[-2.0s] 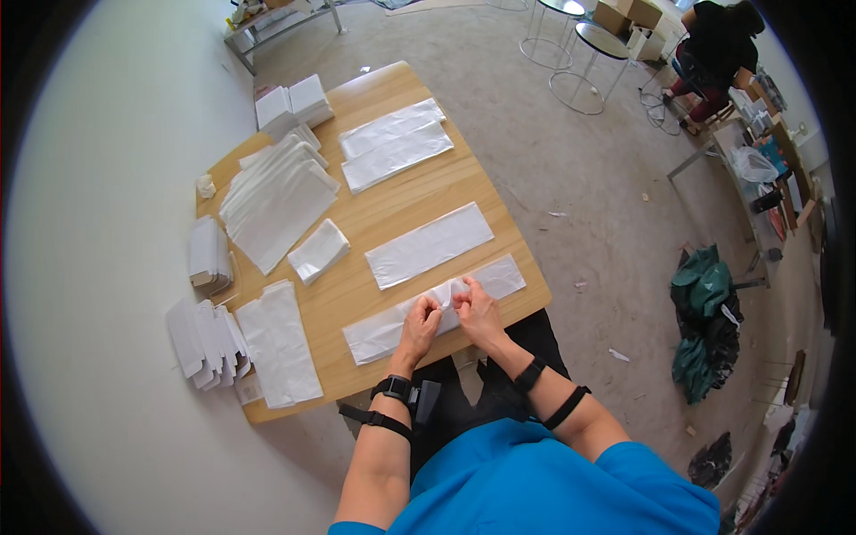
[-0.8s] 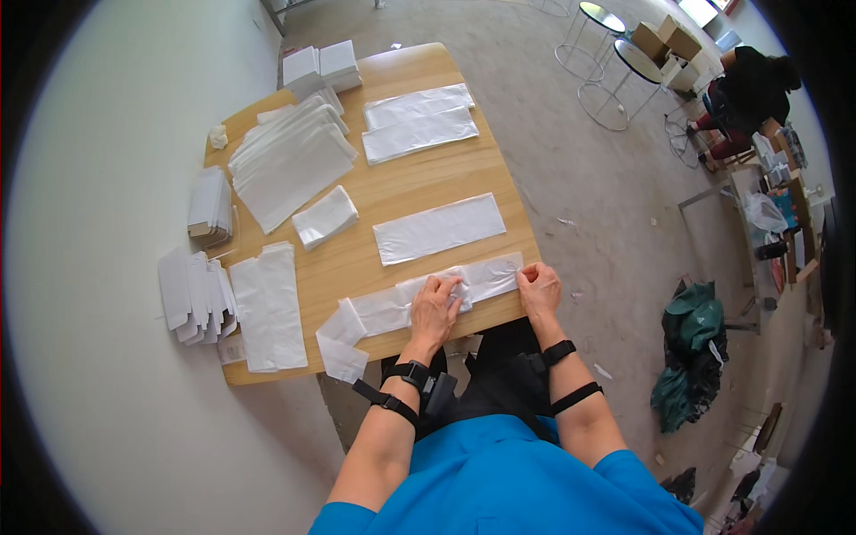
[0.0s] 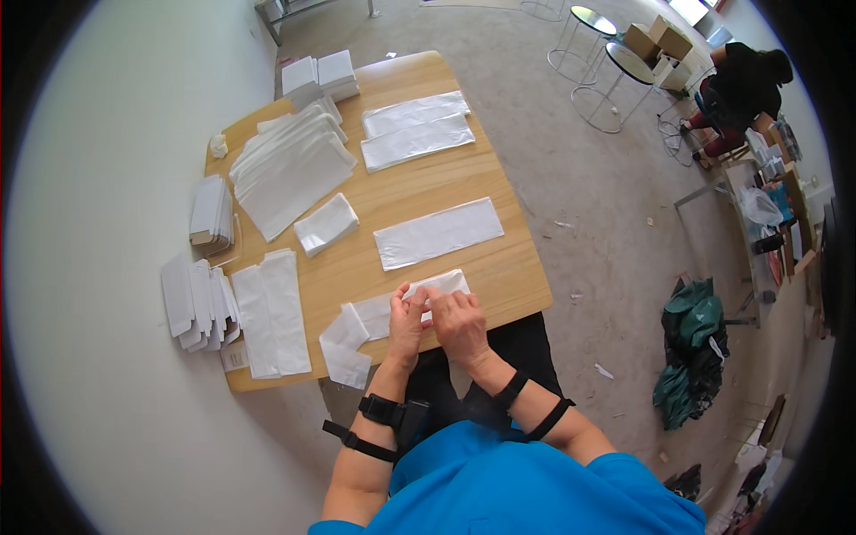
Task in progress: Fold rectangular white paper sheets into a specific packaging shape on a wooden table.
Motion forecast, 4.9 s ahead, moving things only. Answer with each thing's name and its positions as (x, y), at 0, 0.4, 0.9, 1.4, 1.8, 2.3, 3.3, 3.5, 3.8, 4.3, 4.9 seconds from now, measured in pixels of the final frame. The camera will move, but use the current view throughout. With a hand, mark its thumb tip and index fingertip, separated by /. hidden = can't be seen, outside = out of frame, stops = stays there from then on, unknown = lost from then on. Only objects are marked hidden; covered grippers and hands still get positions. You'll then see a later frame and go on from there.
white paper sheet: (443, 286) (441, 290) (439, 298) (436, 300) (430, 300) (437, 299) (437, 299) hidden hidden hidden hidden
white paper sheet: (368, 320) (368, 320) (368, 320) (368, 320) (368, 320) (368, 320) (336, 360) (372, 342) (404, 326) (425, 311) (432, 304)
left hand: (421, 288)/(411, 284) (430, 296)/(399, 284) (414, 293)/(381, 265) (413, 297)/(386, 266) (393, 292)/(380, 281) (414, 300)/(417, 301) (340, 383)/(322, 373) (358, 360)/(341, 330) (385, 337)/(386, 302) (387, 333)/(390, 301) (387, 335)/(396, 303)
right hand: (435, 311)/(433, 288) (442, 320)/(441, 294) (486, 285)/(487, 284) (465, 285)/(473, 288) (468, 284)/(476, 288) (456, 271)/(456, 282) (405, 338)/(412, 337) (465, 303)/(464, 302) (500, 276)/(499, 277) (521, 268)/(519, 270) (529, 270)/(535, 260)

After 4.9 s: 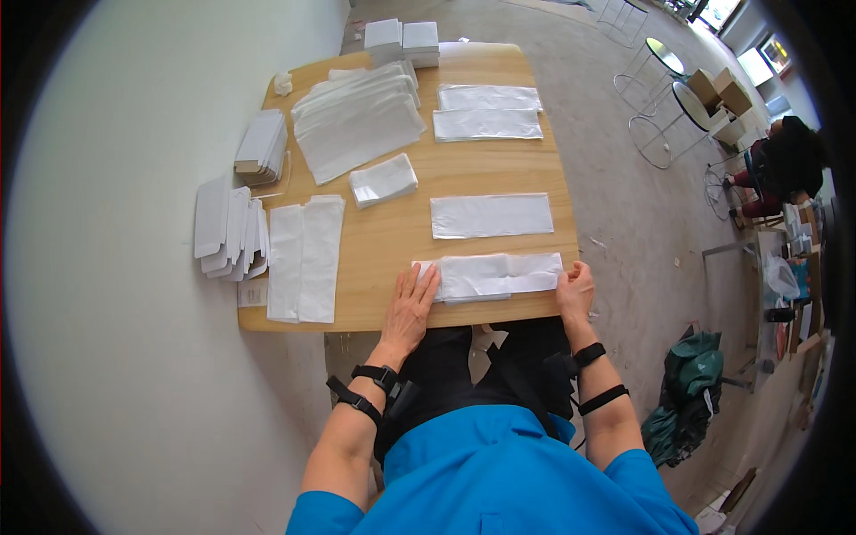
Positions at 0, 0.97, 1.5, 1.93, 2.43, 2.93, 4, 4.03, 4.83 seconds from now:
left hand: (420, 303)/(437, 273) (430, 308)/(437, 280) (406, 285)/(404, 284) (463, 290)/(458, 285) (448, 292)/(445, 280) (450, 294)/(450, 277) (452, 295)/(450, 281) (450, 293)/(448, 280) (442, 288)/(439, 292)
right hand: (567, 274)/(575, 265) (463, 283)/(459, 273) (465, 283)/(459, 271) (474, 262)/(470, 275) (492, 269)/(497, 276) (498, 267)/(503, 272) (539, 277)/(542, 274) (534, 277)/(536, 273) (486, 276)/(493, 272)

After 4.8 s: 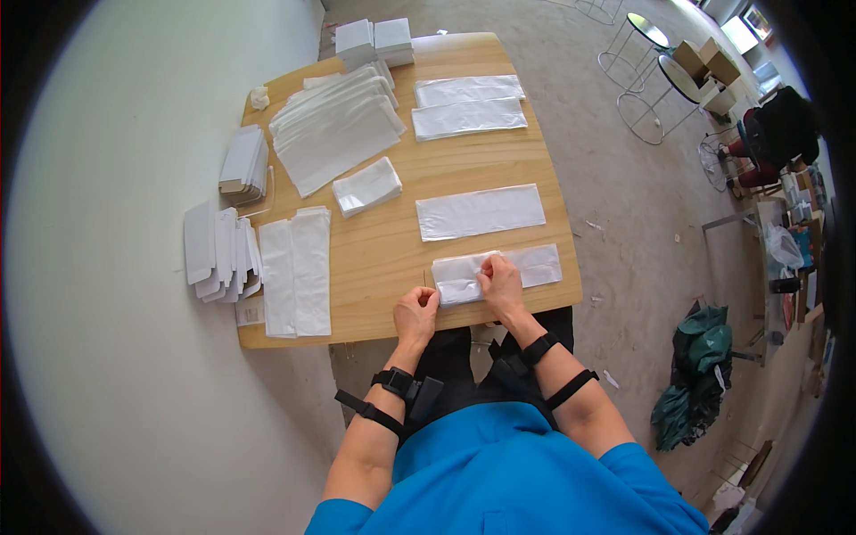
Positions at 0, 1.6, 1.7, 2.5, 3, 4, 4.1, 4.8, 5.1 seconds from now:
white paper sheet: (496, 273) (549, 257) stops
white paper sheet: (480, 211) (485, 216) (483, 216) (477, 208) (436, 256) (438, 282) (445, 280) (435, 288) (435, 288)
left hand: (436, 291)/(433, 294) (418, 264)/(421, 269) (416, 261)/(419, 266) (429, 202)/(424, 208) (363, 264)/(372, 259) (373, 287)/(370, 288) (382, 288)/(372, 286) (484, 289)/(484, 283) (492, 290)/(488, 283)
right hand: (480, 274)/(486, 270) (447, 230)/(455, 224) (447, 230)/(455, 224) (441, 230)/(452, 234) (517, 244)/(509, 243) (497, 276)/(506, 274) (502, 276)/(509, 276) (501, 290)/(509, 285) (498, 289)/(505, 283)

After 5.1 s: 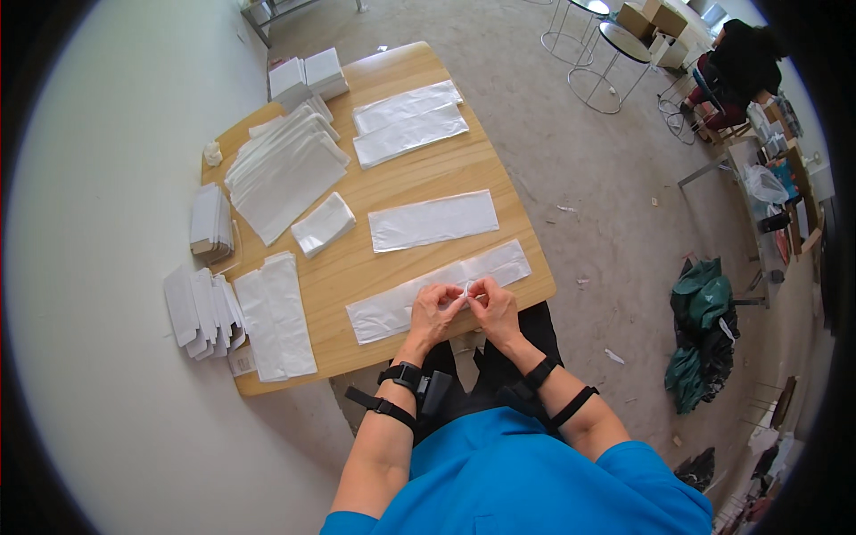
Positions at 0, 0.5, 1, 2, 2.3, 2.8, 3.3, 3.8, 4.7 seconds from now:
white paper sheet: (407, 309) (407, 308) (405, 306) (404, 302) (406, 301) (404, 305) (374, 314) stops
left hand: (464, 300)/(459, 293) (456, 296)/(452, 295) (451, 298)/(447, 299) (447, 299)/(444, 302) (450, 299)/(447, 302) (418, 291)/(422, 293) (339, 325)/(335, 320) (464, 318)/(450, 273) (467, 299)/(462, 279)
right hand: (470, 298)/(475, 291) (470, 296)/(474, 288) (468, 298)/(473, 273) (461, 299)/(467, 259) (469, 267)/(482, 235) (472, 287)/(466, 265) (501, 266)/(503, 256) (515, 267)/(531, 260) (521, 264)/(529, 261)

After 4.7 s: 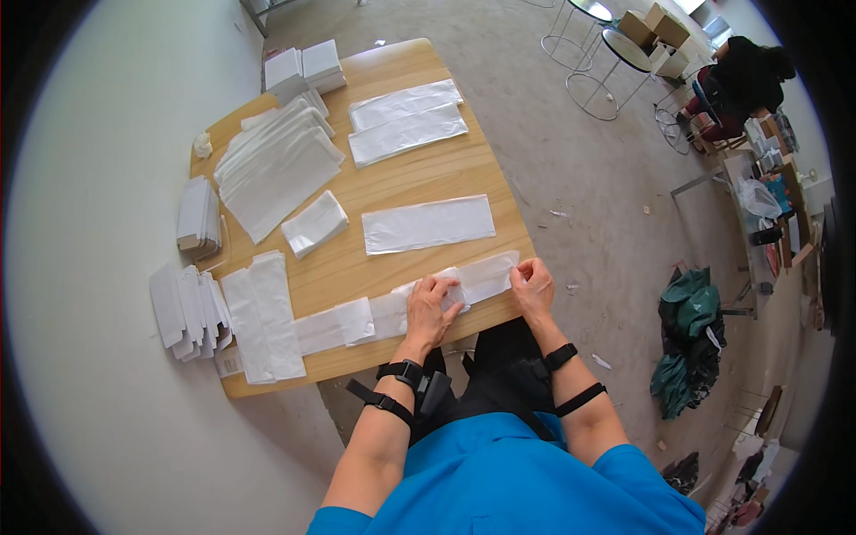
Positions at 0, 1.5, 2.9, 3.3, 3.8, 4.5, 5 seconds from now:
white paper sheet: (486, 277) (428, 302) (415, 316) (415, 316) hidden hidden hidden
white paper sheet: (372, 318) (372, 318) (359, 323) (359, 330) (439, 299) (451, 290) (454, 289)
left hand: (459, 305)/(455, 284) (406, 297)/(381, 278) (308, 342)/(306, 351) (416, 326)/(408, 318) (415, 336)/(384, 299) unknown
right hand: (514, 270)/(523, 267) (461, 282)/(469, 284) (467, 324)/(470, 325) (400, 308)/(401, 312) (498, 262)/(493, 260) (512, 265)/(512, 267) (519, 270)/(522, 266)

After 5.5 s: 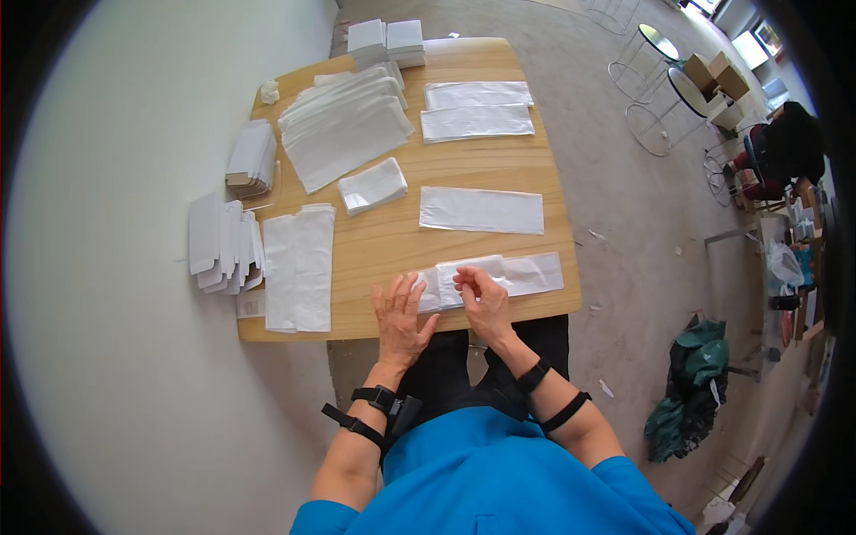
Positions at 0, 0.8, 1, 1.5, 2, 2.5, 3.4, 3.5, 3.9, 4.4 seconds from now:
left hand: (436, 318)/(423, 283) (419, 299)/(415, 297) (398, 294)/(401, 295) (466, 301)/(463, 291) (454, 294)/(455, 283) (449, 299)/(450, 282) (414, 267)/(419, 262) (415, 236)/(420, 234) (447, 191)/(425, 201) (432, 185)/(423, 201)
right hand: (468, 283)/(462, 271) (462, 287)/(455, 274) (463, 287)/(456, 273) (470, 273)/(477, 284) (493, 271)/(499, 279) (500, 279)/(510, 271) (460, 219)/(464, 218) stops

